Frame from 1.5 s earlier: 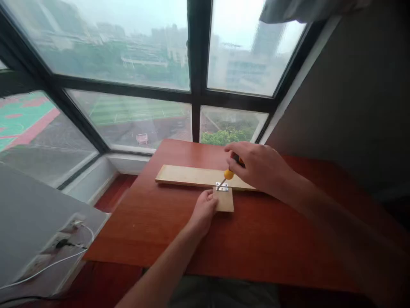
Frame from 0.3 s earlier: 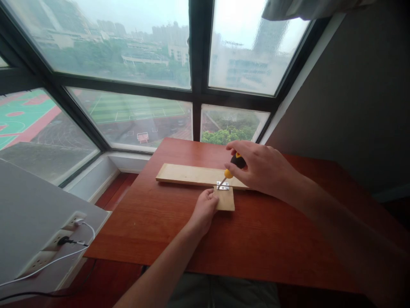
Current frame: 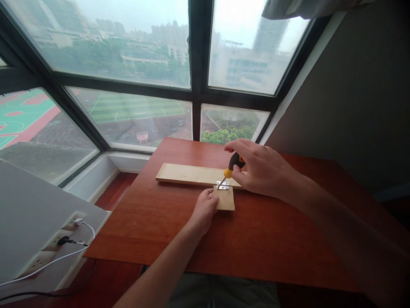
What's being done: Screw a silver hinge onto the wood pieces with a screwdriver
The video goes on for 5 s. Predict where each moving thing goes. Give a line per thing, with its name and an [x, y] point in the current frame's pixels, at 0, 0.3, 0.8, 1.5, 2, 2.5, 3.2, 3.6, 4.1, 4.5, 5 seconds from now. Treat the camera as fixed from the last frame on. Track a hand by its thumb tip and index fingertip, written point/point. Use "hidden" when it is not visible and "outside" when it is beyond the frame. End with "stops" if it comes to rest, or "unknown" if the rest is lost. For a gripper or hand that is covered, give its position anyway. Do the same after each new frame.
right hand: [236, 165]/[226, 152] [230, 157]/[229, 154] [231, 161]/[229, 152] [232, 162]/[224, 149] [233, 161]/[226, 152] [229, 161]/[225, 152] [231, 157]/[226, 150] [229, 157]/[224, 146] [230, 159]/[221, 146] stops

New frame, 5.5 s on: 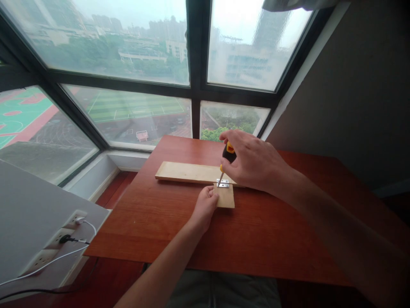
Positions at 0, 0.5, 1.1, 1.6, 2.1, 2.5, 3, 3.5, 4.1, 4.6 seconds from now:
right hand: [224, 158]/[222, 142] [222, 156]/[226, 149] [228, 151]/[227, 146] [222, 151]/[230, 148] [225, 154]/[231, 143] [226, 156]/[223, 137] [228, 152]/[226, 144] [227, 150]/[226, 145] [231, 154]/[229, 150] [233, 158]/[226, 148]

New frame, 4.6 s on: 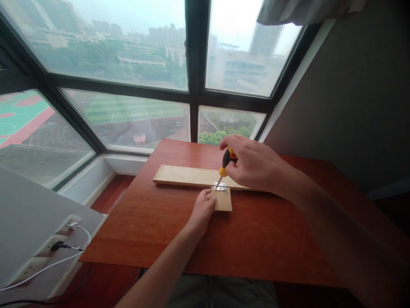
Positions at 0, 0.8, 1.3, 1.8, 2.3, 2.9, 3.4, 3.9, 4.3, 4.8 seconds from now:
yellow and black screwdriver: [224, 169] [226, 168] [227, 170] [227, 169] [226, 167] [225, 167] [228, 158] [223, 181] [244, 185] [246, 185]
right hand: [230, 162]/[223, 152] [221, 155]/[225, 150] [227, 156]/[220, 144] [230, 160]/[224, 150] [233, 162]/[223, 149] [225, 161]/[222, 149] [237, 140]/[234, 131] [217, 181]/[222, 184] [216, 188]/[218, 188] [218, 189]/[217, 190]

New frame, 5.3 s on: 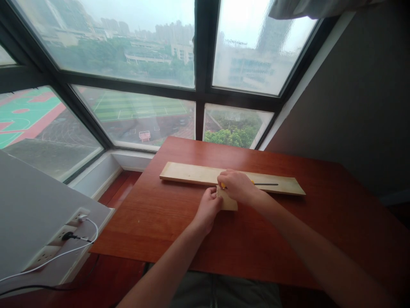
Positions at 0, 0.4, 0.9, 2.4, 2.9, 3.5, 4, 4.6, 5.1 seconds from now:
yellow and black screwdriver: [250, 183] [243, 165] [250, 167] [237, 168] [233, 167] stops
right hand: [224, 187]/[222, 189] [238, 166]/[234, 151] [252, 149]/[253, 151] [242, 164]/[234, 149] [232, 160]/[231, 149] [233, 151]/[244, 152] [232, 156]/[242, 154] [231, 159]/[239, 156] [237, 155]/[243, 155]

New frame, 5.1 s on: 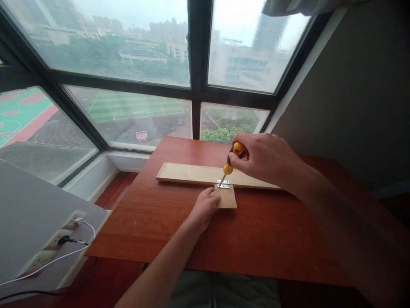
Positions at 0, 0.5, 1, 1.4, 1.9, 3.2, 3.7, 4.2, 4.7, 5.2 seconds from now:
right hand: [232, 154]/[238, 153] [236, 157]/[233, 151] [236, 161]/[229, 152] [234, 158]/[227, 149] [234, 159]/[227, 151] [232, 154]/[233, 150] [231, 155]/[231, 147] [229, 155]/[228, 150] stops

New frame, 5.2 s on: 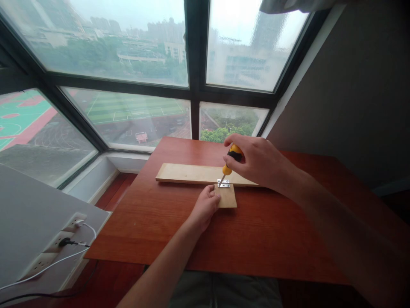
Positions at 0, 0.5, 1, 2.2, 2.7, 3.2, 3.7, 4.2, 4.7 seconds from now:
right hand: [228, 156]/[225, 149] [230, 158]/[225, 146] [234, 163]/[224, 148] [228, 159]/[227, 152] [227, 161]/[228, 156] [228, 158]/[229, 151] [232, 154]/[232, 148] [233, 157]/[233, 146] [234, 159]/[232, 146]

